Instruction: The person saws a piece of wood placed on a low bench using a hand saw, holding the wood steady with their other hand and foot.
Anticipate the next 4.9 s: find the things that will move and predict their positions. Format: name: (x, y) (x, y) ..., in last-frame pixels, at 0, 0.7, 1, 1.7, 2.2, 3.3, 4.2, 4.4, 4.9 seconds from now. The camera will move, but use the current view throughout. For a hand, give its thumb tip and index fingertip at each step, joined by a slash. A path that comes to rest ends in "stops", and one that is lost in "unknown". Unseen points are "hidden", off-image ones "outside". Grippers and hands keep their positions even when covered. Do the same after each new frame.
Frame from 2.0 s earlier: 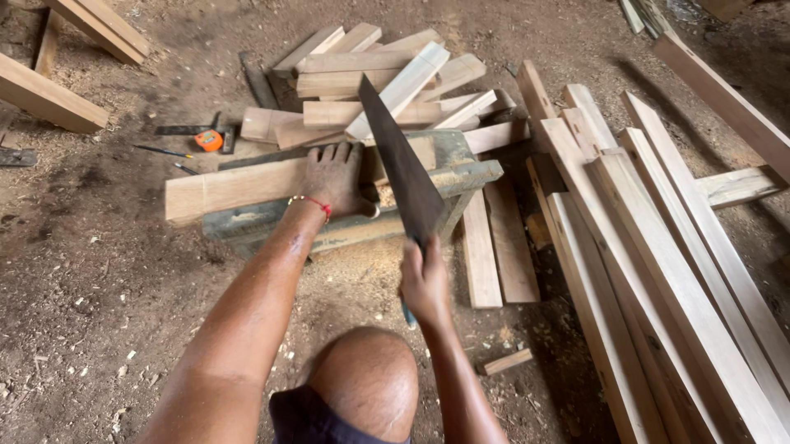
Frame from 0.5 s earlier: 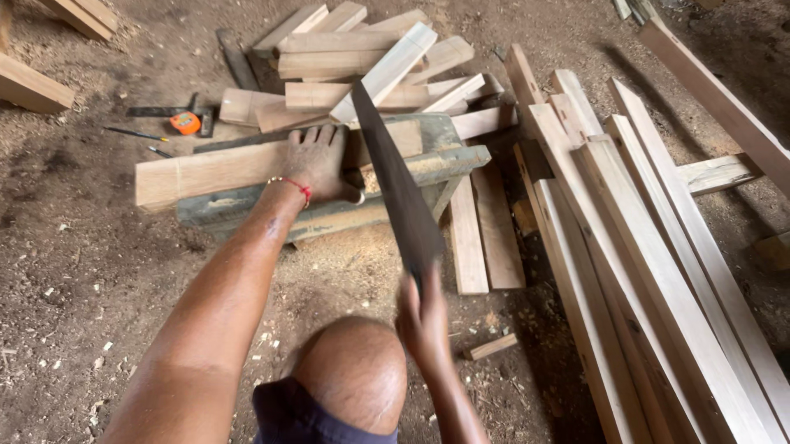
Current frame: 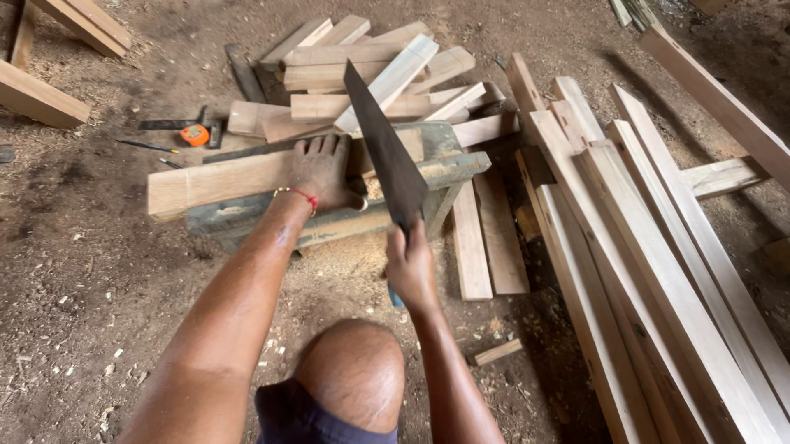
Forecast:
hand saw with blue handle: (393, 166) (391, 165) (435, 285) (434, 283) (421, 251) (394, 166) (430, 283) (419, 237) (439, 293)
right hand: (397, 239)/(400, 232) (395, 237)/(402, 228) (438, 376)/(433, 367) (442, 376)/(440, 375) (432, 338)/(429, 333) (396, 238)/(402, 232) (438, 378)/(435, 371) (426, 321)/(426, 320) (443, 391)/(443, 381)

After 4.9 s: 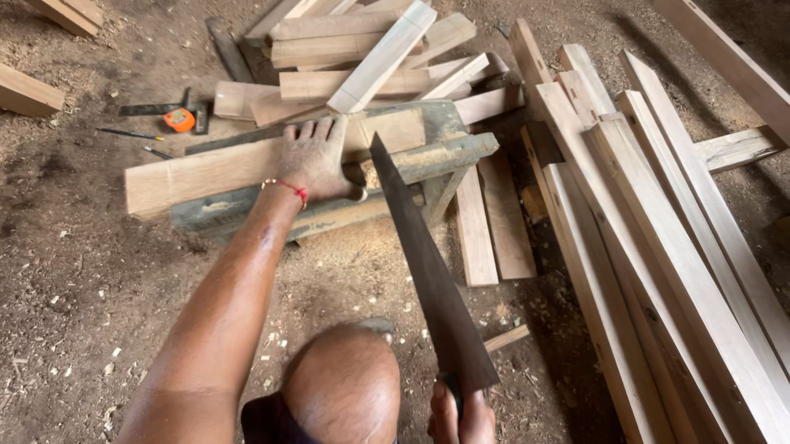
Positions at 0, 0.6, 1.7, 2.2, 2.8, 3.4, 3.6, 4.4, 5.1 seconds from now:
hand saw with blue handle: (436, 281) (417, 253) (389, 173) (396, 191) (406, 220) (428, 288) (465, 294) (480, 277) (483, 272)
left hand: (364, 202)/(337, 116) (360, 205)/(333, 125) (359, 203)/(331, 123) (360, 205)/(331, 125) (360, 208)/(332, 124) (357, 199)/(332, 119) (361, 175)/(334, 114) (368, 169)/(352, 136) (361, 169)/(350, 140)
right hand: (443, 380)/(443, 370) (428, 341)/(426, 337) (395, 249)/(400, 238) (402, 259)/(409, 249) (416, 302)/(416, 300) (440, 383)/(437, 370) (462, 383)/(461, 370) (471, 348)/(454, 346) (474, 345)/(457, 346)

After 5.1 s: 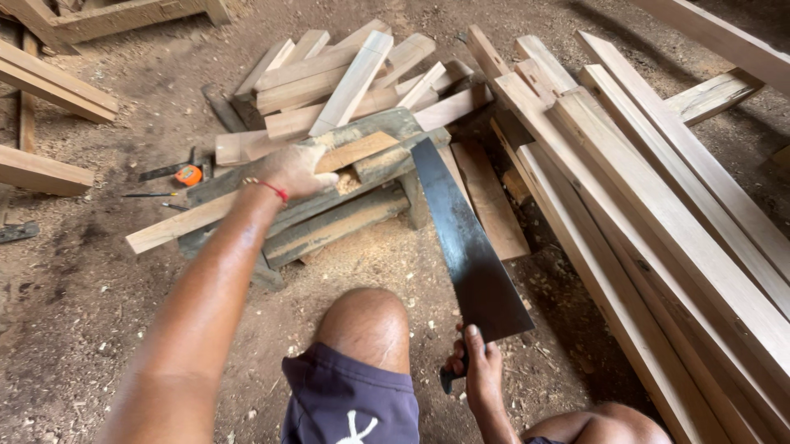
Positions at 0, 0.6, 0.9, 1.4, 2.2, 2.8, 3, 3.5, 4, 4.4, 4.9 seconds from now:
hand saw with blue handle: (469, 257) (473, 258) (473, 262) (414, 238) (385, 207) (374, 202) (360, 180) (370, 199) (386, 222) (345, 164) (386, 220)
left hand: (334, 179)/(322, 156) (331, 174)/(321, 137) (336, 207)/(312, 137) (338, 211)/(318, 136) (340, 205)/(315, 137) (338, 205)/(314, 138) (336, 204)/(315, 136) (334, 205)/(313, 138) (334, 206)/(313, 144) (332, 202)/(315, 138) (338, 216)/(304, 144)
right hand: (472, 327)/(458, 332) (475, 329)/(460, 333) (481, 345)/(478, 335) (427, 327)/(415, 328) (410, 278)/(396, 289) (400, 275)/(389, 288) (382, 249)/(376, 263) (396, 273)/(388, 284) (414, 298)/(401, 312) (365, 229)/(362, 244) (409, 300)/(409, 304)

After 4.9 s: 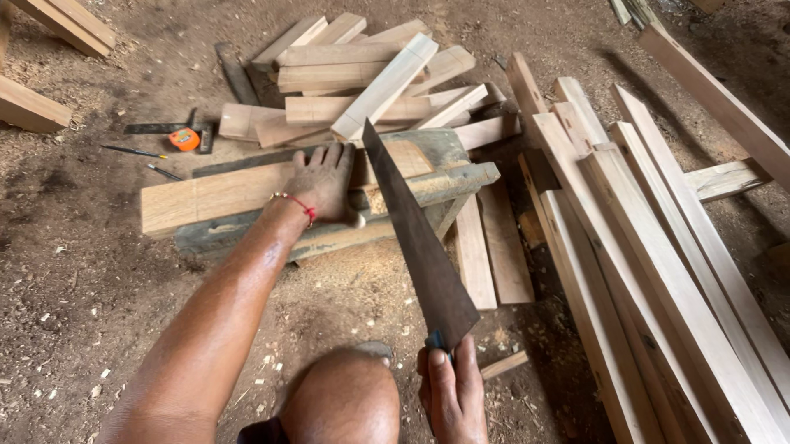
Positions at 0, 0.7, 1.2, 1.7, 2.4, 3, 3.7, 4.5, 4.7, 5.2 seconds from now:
hand saw with blue handle: (426, 253) (439, 271) (425, 253) (399, 184) (410, 209) (397, 178) (410, 218) (395, 176) (432, 272) (395, 177)
right hand: (440, 348)/(434, 348) (453, 369)/(449, 358) (438, 347)/(434, 337) (405, 260)/(415, 249) (418, 297)/(421, 282) (403, 258)/(406, 248) (419, 302)/(428, 289) (403, 252)/(409, 245) (442, 370)/(434, 361) (401, 256)/(410, 244)

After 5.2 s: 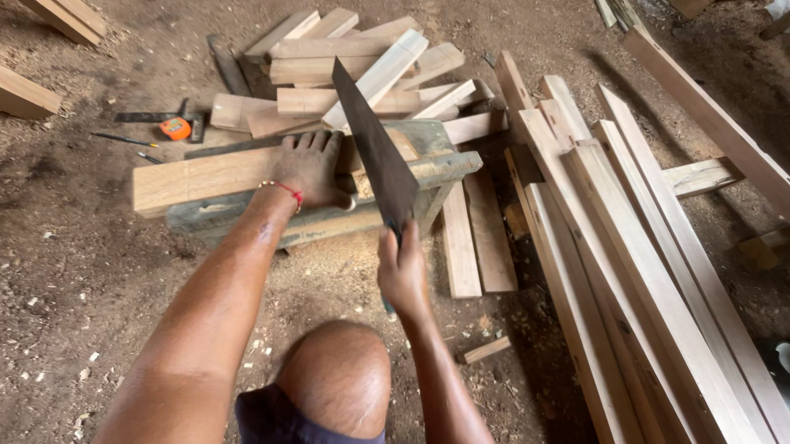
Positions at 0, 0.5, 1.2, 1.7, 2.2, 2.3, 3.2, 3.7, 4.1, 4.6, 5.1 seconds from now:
hand saw with blue handle: (384, 163) (393, 190) (422, 279) (408, 232) (389, 167) (401, 200) (427, 286) (410, 239) (392, 180) (429, 286) (390, 184)
right hand: (390, 240)/(398, 230) (396, 261)/(408, 249) (428, 381)/(432, 358) (418, 322)/(412, 321) (391, 241)/(396, 235) (406, 287)/(411, 275) (432, 386)/(431, 373) (422, 332)/(422, 323) (397, 255)/(407, 242) (436, 378)/(441, 359) (395, 260)/(405, 248)

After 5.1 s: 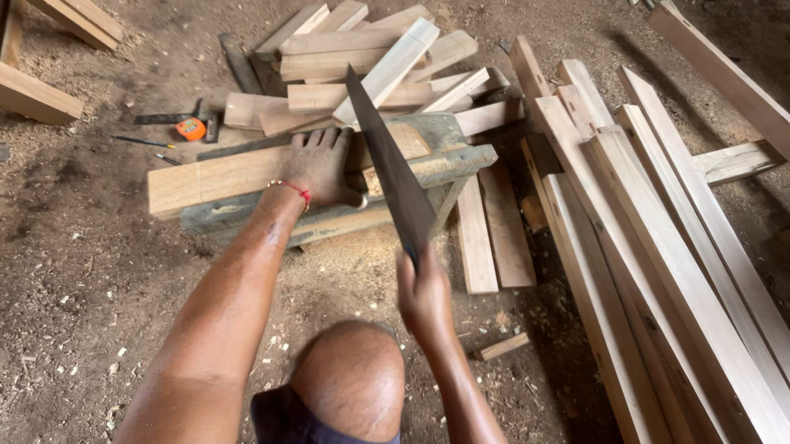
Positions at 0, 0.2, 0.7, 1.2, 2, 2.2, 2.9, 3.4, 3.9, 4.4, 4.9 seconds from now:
hand saw with blue handle: (397, 183) (433, 278) (411, 216) (396, 172) (407, 201) (440, 295) (437, 291) (412, 205) (476, 306) (490, 300) (478, 288)
left hand: (365, 209)/(345, 128) (365, 213)/(346, 132) (366, 210)/(344, 130) (367, 211)/(346, 131) (365, 208)/(345, 127) (366, 210)/(349, 126) (366, 214)/(347, 130) (371, 211)/(350, 128) (368, 197)/(347, 120) (368, 162)/(345, 128) (369, 173)/(364, 138)
right hand: (404, 260)/(414, 247) (440, 380)/(440, 372) (424, 301)/(423, 301) (399, 243)/(410, 234) (415, 286)/(421, 274) (445, 390)/(443, 384) (442, 389)/(439, 377) (416, 286)/(424, 269) (475, 409)/(478, 383) (470, 377)/(467, 364) (464, 364)/(463, 353)

